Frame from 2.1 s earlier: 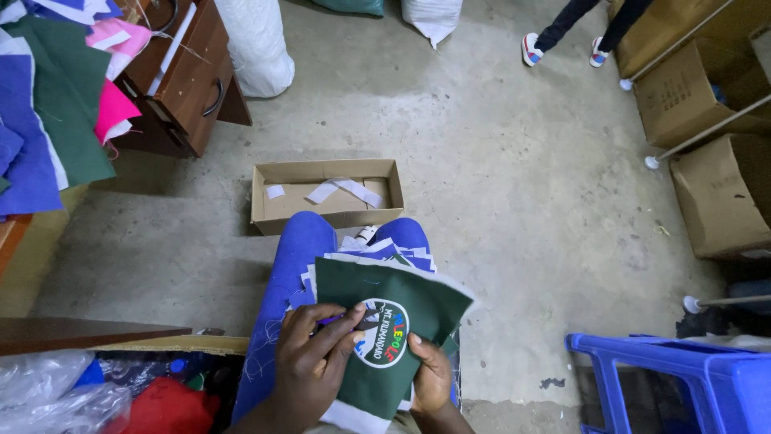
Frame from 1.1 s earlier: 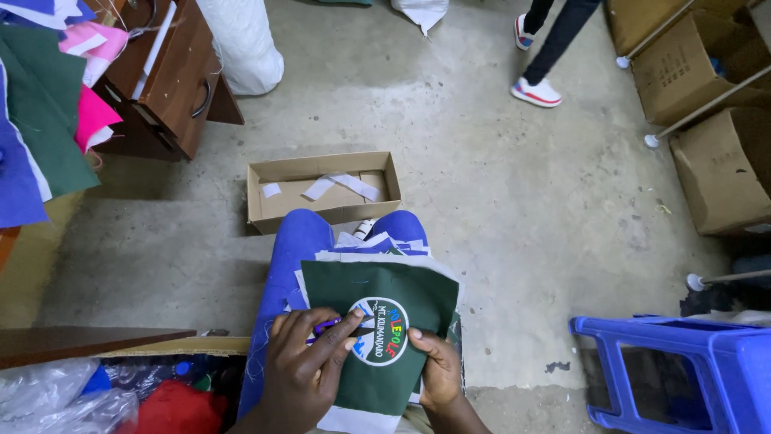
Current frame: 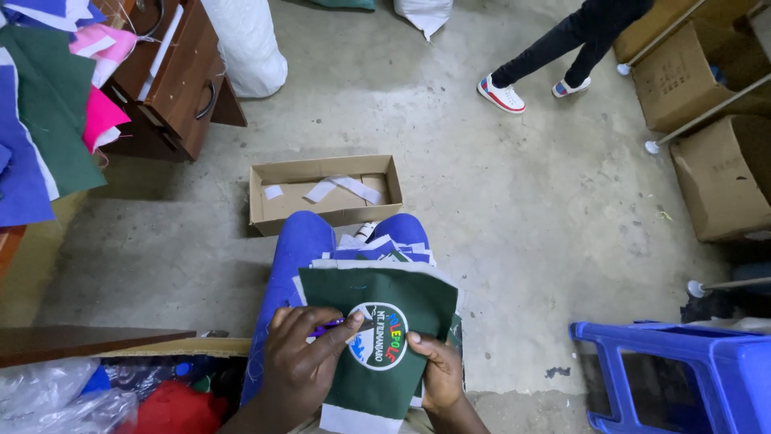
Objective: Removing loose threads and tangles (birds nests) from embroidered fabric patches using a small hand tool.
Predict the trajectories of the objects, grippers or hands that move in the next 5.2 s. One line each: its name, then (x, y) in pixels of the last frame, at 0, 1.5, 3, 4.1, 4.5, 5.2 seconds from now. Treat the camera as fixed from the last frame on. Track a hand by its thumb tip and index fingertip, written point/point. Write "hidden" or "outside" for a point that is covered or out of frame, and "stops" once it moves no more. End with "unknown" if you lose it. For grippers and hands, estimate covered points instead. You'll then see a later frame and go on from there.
green embroidered fabric patch: (377, 336) (375, 333) (373, 336) (389, 315) (384, 327) (386, 334)
purple thread snips: (336, 325) (338, 322) (337, 320) (328, 347) (329, 325) (329, 332)
left hand: (348, 341)/(359, 316) (348, 341)/(358, 311) (350, 338)/(357, 312) (342, 358)/(359, 334) (336, 340)/(340, 313) (339, 346)/(342, 318)
right hand: (413, 340)/(398, 316) (409, 341)/(396, 314) (409, 342)/(395, 313) (426, 320)/(403, 308) (421, 335)/(409, 310) (422, 335)/(408, 312)

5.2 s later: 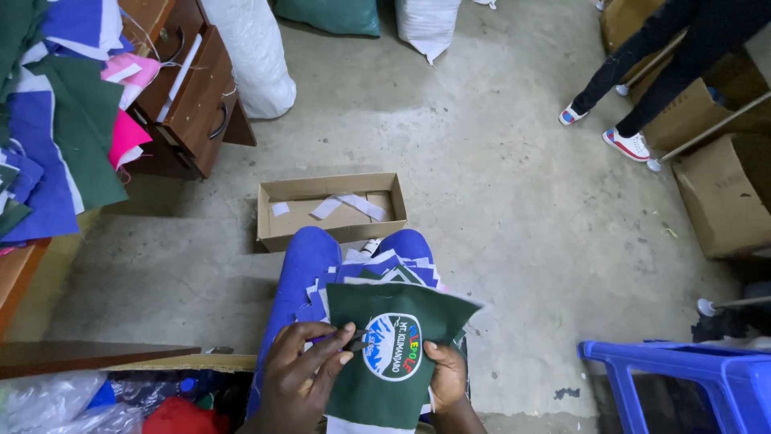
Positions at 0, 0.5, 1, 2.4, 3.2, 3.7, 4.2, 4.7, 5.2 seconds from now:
green embroidered fabric patch: (392, 347) (393, 341) (394, 341) (403, 321) (386, 341) outside outside outside hidden
green embroidered fabric patch: hidden hidden hidden (337, 341) (337, 341) (337, 341) (337, 341) (381, 328) (402, 336)
purple thread snips: (337, 344) (335, 341) (335, 341) (307, 334) hidden hidden outside (153, 290) (329, 323)
white backing scrap: hidden hidden hidden hidden hidden hidden outside (267, 257) (267, 257)
left hand: (346, 357)/(350, 329) (347, 357)/(352, 329) (346, 357)/(352, 328) (342, 341)/(338, 301) (325, 340)/(336, 311) outside outside (419, 353)/(416, 346) (361, 326)/(350, 332)
right hand: (427, 348)/(413, 326) (430, 341)/(409, 328) (431, 343)/(409, 328) (427, 330)/(432, 313) (424, 352)/(434, 318) unknown

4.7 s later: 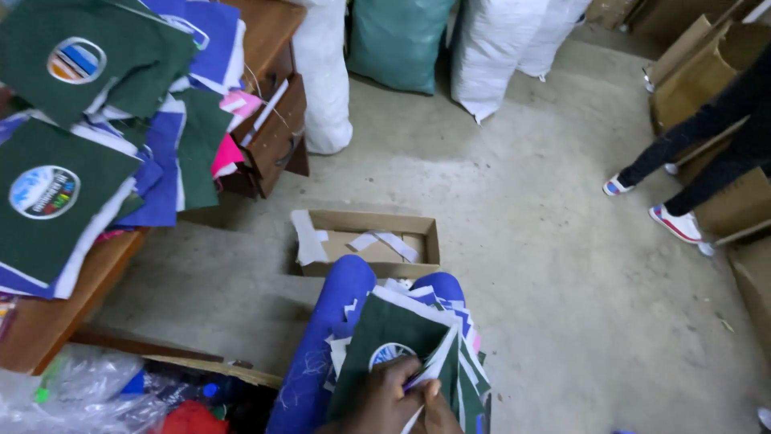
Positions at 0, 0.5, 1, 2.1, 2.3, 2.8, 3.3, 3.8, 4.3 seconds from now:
green embroidered fabric patch: (393, 359) (413, 368) (404, 376) (418, 365) (418, 366) (417, 373) (414, 385) (411, 383) (403, 371)
purple thread snips: (189, 306) (342, 354) (341, 364) (364, 390) (366, 394) (364, 397) (358, 380) stops
left hand: (426, 389)/(423, 383) (371, 359)/(361, 364) (367, 362)/(352, 368) (372, 407)/(382, 376) (374, 410)/(386, 379) (371, 410)/(387, 382) (363, 398)/(377, 366) (364, 391)/(375, 362) unknown
right hand: (435, 384)/(414, 366) (437, 375)/(411, 360) (412, 404)/(398, 376) (439, 383)/(424, 368) (440, 384)/(426, 371) (436, 391)/(420, 374) (435, 398)/(416, 379) (432, 392)/(411, 380) (442, 363)/(417, 356)

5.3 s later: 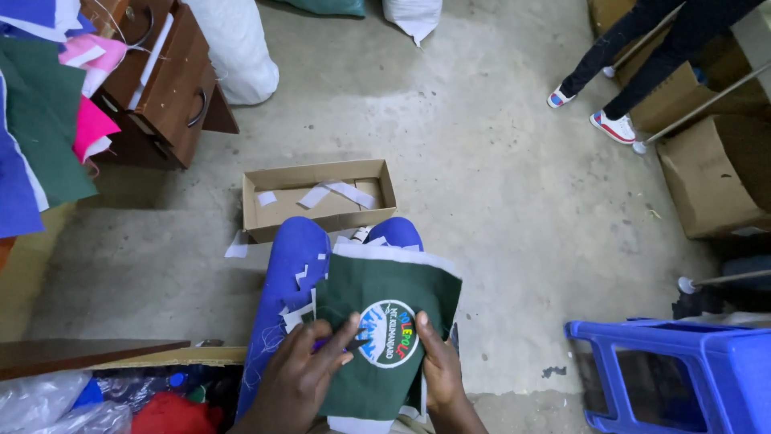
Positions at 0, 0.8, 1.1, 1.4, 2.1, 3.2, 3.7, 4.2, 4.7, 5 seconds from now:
green embroidered fabric patch: (387, 334) (390, 325) (390, 315) (387, 316) (389, 317) (385, 319) (380, 331) (378, 336) (376, 340) (373, 343)
purple thread snips: (331, 344) (341, 354) (341, 357) (343, 355) (356, 356) (341, 354) (340, 345) (332, 321) stops
left hand: (344, 362)/(352, 317) (348, 368)/(354, 333) (354, 370)/(361, 333) (354, 367)/(361, 330) (359, 366)/(365, 330) (350, 359)/(359, 333) (350, 355)/(352, 323) (339, 343)/(355, 313) (327, 344)/(351, 319) (340, 337)/(352, 309)
right hand: (424, 318)/(403, 309) (427, 313)/(404, 310) (412, 323)/(408, 305) (411, 323)/(404, 308) (410, 325)/(403, 308) (411, 325)/(394, 313) (406, 335)/(389, 325) (403, 335)/(386, 328) (396, 340)/(386, 319) (390, 345)/(390, 314)

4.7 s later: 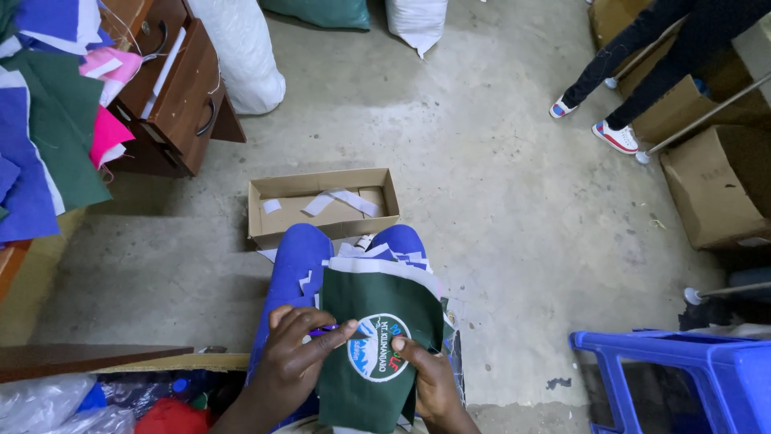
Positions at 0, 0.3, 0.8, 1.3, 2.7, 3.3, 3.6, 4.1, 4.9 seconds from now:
purple thread snips: (330, 329) (331, 325) (329, 326) (329, 328) (348, 348) (351, 354) (349, 356) stops
left hand: (330, 350)/(354, 326) (343, 344)/(355, 316) (343, 344)/(350, 314) (347, 343)/(356, 314) (363, 361)/(367, 328) (368, 368)/(369, 336) (366, 369)/(370, 339) (367, 368)/(369, 337) (359, 363)/(360, 333)
right hand: (399, 347)/(388, 326) (393, 352)/(393, 321) (392, 353)/(395, 320) (389, 356)/(395, 319) (407, 337)/(399, 312) (404, 339)/(396, 309) (412, 339)/(396, 312) (408, 344)/(396, 315) (412, 341)/(404, 310)

